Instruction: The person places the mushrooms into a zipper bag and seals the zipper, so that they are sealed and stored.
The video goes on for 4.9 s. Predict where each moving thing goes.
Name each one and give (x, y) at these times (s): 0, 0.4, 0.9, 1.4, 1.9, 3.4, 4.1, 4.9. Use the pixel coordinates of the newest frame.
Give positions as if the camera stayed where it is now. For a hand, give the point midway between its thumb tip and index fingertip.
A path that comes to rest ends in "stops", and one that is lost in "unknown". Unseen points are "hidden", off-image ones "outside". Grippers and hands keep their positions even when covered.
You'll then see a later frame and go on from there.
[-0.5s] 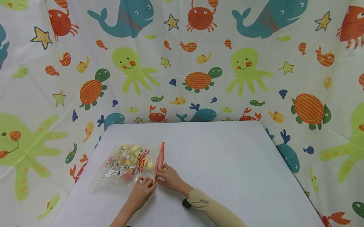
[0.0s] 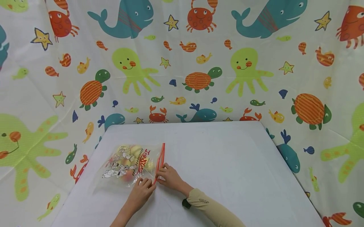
left hand: (150, 190) (149, 191) (149, 191) (148, 191) (148, 191) (145, 187) (142, 189) (140, 191)
right hand: (153, 180) (152, 180) (153, 178) (153, 176) (154, 173) (158, 167) stops

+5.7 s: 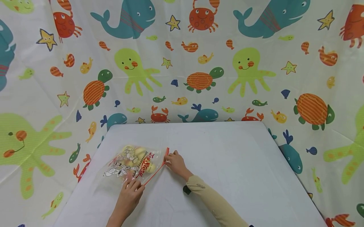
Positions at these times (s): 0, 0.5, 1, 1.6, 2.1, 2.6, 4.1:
right hand: (161, 164) (162, 164) (162, 163) (163, 162) (164, 161) (165, 161) (168, 159)

